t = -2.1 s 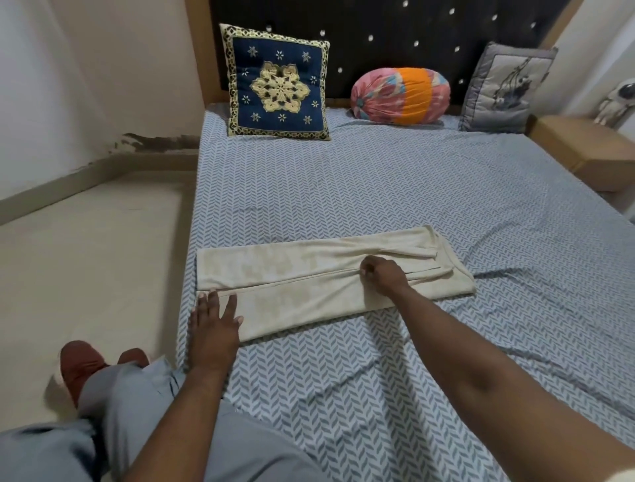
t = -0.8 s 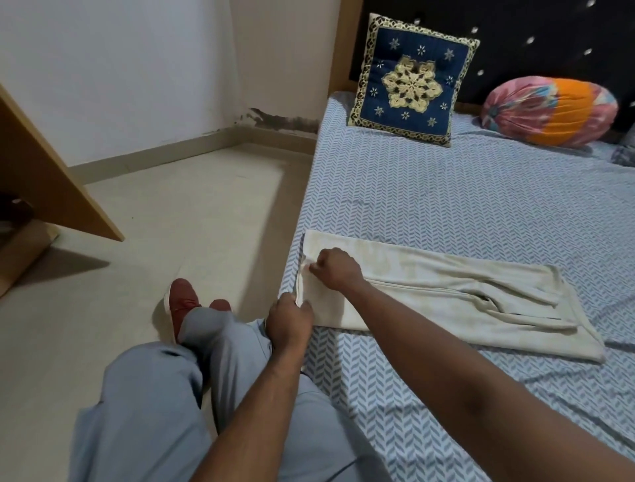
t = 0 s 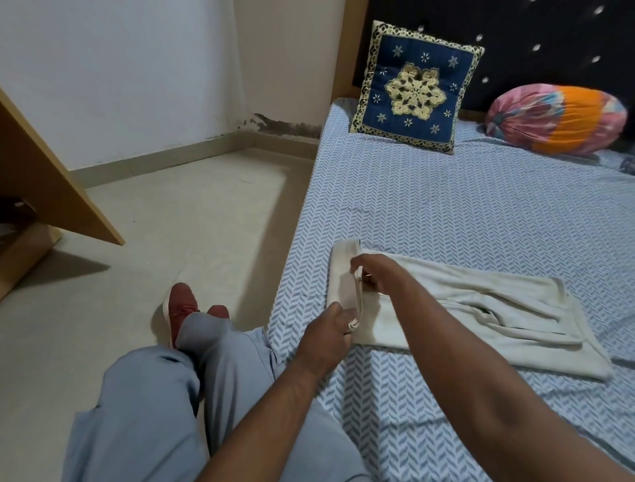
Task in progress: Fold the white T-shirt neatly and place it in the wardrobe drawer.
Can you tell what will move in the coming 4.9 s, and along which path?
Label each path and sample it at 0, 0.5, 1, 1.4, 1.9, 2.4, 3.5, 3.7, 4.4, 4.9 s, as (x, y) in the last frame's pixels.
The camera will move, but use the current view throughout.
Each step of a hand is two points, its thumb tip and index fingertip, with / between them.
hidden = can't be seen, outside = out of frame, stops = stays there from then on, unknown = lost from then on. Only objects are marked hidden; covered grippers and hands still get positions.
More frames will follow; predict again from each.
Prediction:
white T-shirt: (466, 310) (467, 311) (469, 309) (463, 313) (411, 316) (427, 311) (427, 315) (362, 298) (356, 293) (355, 292)
left hand: (346, 334)/(358, 313) (365, 326)/(354, 313) (348, 321)/(321, 300) (330, 320)/(324, 320) (278, 308)/(279, 296) (363, 324)/(350, 294) (365, 313)/(374, 284) (302, 270)/(318, 250) (390, 356)/(381, 344) (398, 390)/(392, 358)
right hand: (351, 273)/(355, 270) (354, 266)/(366, 249) (343, 260)/(352, 257) (318, 276)/(338, 246) (279, 271)/(293, 244) (460, 308)/(459, 269) (490, 339)/(507, 308) (458, 318)/(465, 288) (425, 287)/(431, 284) (437, 299)/(423, 291)

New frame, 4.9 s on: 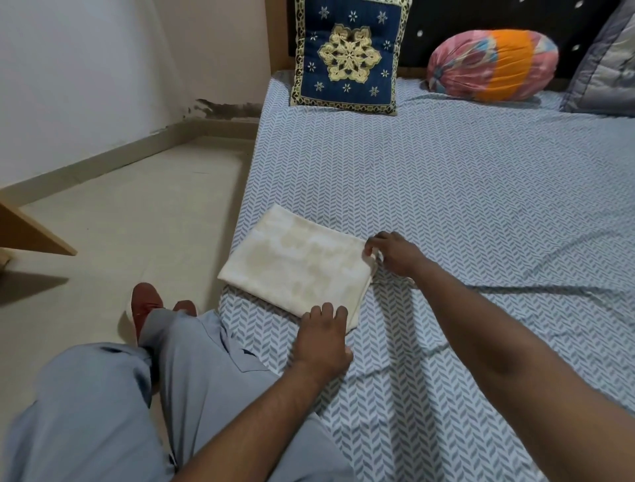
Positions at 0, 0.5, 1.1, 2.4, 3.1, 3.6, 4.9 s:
white T-shirt: (300, 264) (295, 257) (336, 310) (333, 314) (332, 315) (329, 324) (332, 315)
left hand: (344, 349)/(337, 320) (329, 321)/(325, 315) (232, 250)/(243, 250) (281, 248)/(277, 247) (294, 298)/(272, 313) (281, 388)/(269, 388) (296, 308)/(279, 266)
right hand: (382, 259)/(369, 253) (370, 246)/(366, 239) (439, 239)/(438, 228) (367, 248)/(371, 250) (372, 281)/(391, 290) (389, 383)/(400, 363) (361, 302)/(370, 275)

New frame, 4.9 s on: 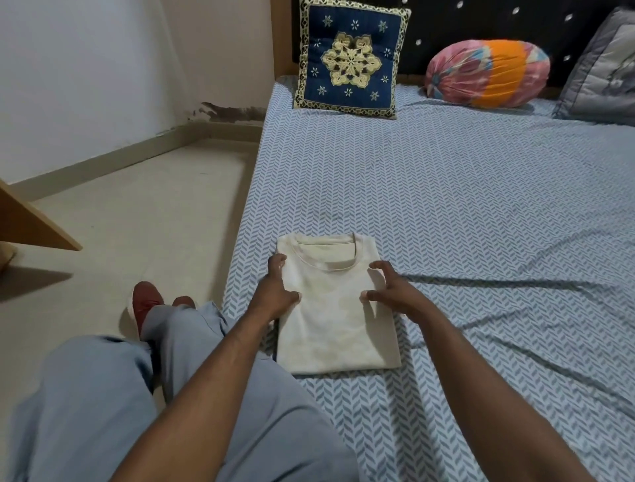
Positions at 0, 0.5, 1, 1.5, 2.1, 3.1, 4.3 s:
white T-shirt: (334, 305) (336, 304) (334, 306) (264, 249) hidden hidden hidden
left hand: (299, 297)/(283, 257) (298, 295)/(290, 260) (306, 304)/(297, 254) (260, 258)/(258, 208) outside unknown
right hand: (362, 293)/(371, 267) (365, 293)/(362, 266) (364, 304)/(355, 260) (321, 257)/(314, 211) (14, 103)/outside unknown

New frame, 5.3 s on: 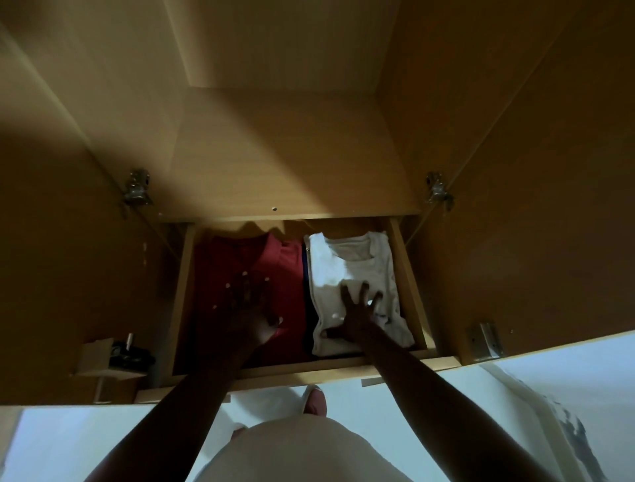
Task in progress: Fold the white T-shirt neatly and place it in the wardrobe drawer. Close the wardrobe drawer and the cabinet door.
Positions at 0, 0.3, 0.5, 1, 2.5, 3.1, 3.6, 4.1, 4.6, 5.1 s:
white T-shirt: (352, 288) (352, 274) (347, 278) (296, 285) (296, 285) (296, 285) hidden hidden hidden hidden
wooden wardrobe drawer: (301, 323) (301, 323) (301, 323) (301, 323) (294, 278) (294, 251) (292, 227) (256, 249) stops
wardrobe door with sticker and keyhole: (546, 219) (546, 219) (546, 219) (546, 219) (546, 219) (546, 219) (546, 219) (546, 219) (546, 219) (554, 162)
left hand: (284, 319)/(264, 277) (275, 339)/(263, 303) (272, 327)/(261, 295) (233, 335)/(227, 334) (285, 314)/(289, 324) (251, 253)/(253, 253) (257, 239)/(242, 225) (309, 268)/(315, 262) (428, 350)/(427, 330) (441, 341)/(435, 283)
right hand: (321, 336)/(345, 284) (320, 316)/(344, 268) (321, 312)/(341, 269) (256, 341)/(253, 299) (337, 301)/(337, 302) (332, 254)/(328, 252) (320, 228)/(323, 222) (342, 271)/(340, 262) (424, 386)/(448, 369) (448, 364)/(455, 336)

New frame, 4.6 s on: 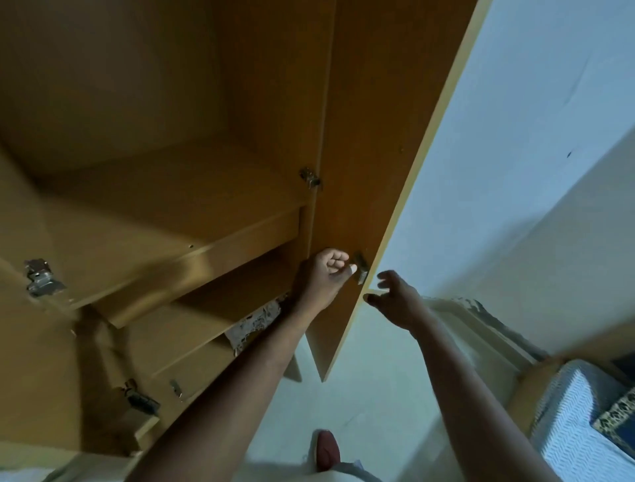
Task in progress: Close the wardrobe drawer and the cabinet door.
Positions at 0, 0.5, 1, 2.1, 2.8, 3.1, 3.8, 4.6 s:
wardrobe door with sticker and keyhole: (382, 139) (362, 131) (306, 115) (278, 91) (250, 187) (250, 187) (250, 187) (297, 86)
plain wardrobe door with handle: (45, 373) (45, 373) (45, 373) (45, 373) (45, 373) outside (62, 185) (56, 157)
left hand: (354, 267)/(347, 258) (356, 254)/(336, 222) (291, 250)/(276, 225) (223, 224)/(210, 204) outside outside (175, 273)/(190, 268) (192, 229)/(205, 232)
right hand: (365, 297)/(373, 280) (369, 270)/(365, 254) (315, 224)/(301, 219) (236, 202)/(232, 195) outside/(93, 479) (63, 470)/(75, 450) (221, 259)/(222, 257) (239, 182)/(234, 185)

